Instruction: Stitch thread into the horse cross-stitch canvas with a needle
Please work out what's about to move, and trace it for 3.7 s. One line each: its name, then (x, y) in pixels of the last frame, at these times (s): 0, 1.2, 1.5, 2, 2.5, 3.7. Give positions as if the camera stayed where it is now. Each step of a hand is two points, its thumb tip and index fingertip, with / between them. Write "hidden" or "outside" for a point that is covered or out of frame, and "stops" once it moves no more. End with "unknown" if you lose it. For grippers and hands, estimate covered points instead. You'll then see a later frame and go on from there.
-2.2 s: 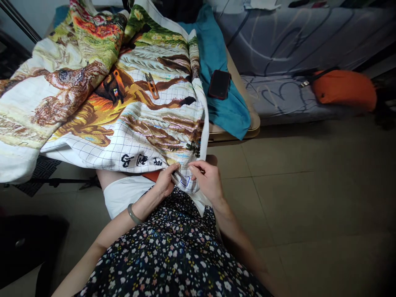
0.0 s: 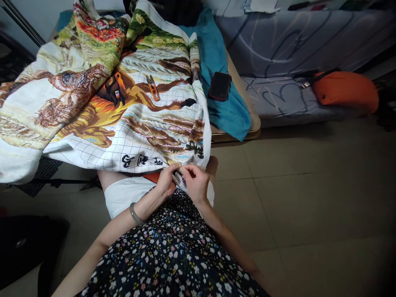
sewing needle with pale thread: (181, 167) (271, 164) (185, 169) (184, 168) (183, 168) (181, 170)
right hand: (183, 167)/(182, 169) (275, 151)/(256, 151) (188, 171)/(182, 170) (188, 170)/(181, 168) (186, 170)/(184, 170) (184, 170)/(181, 173)

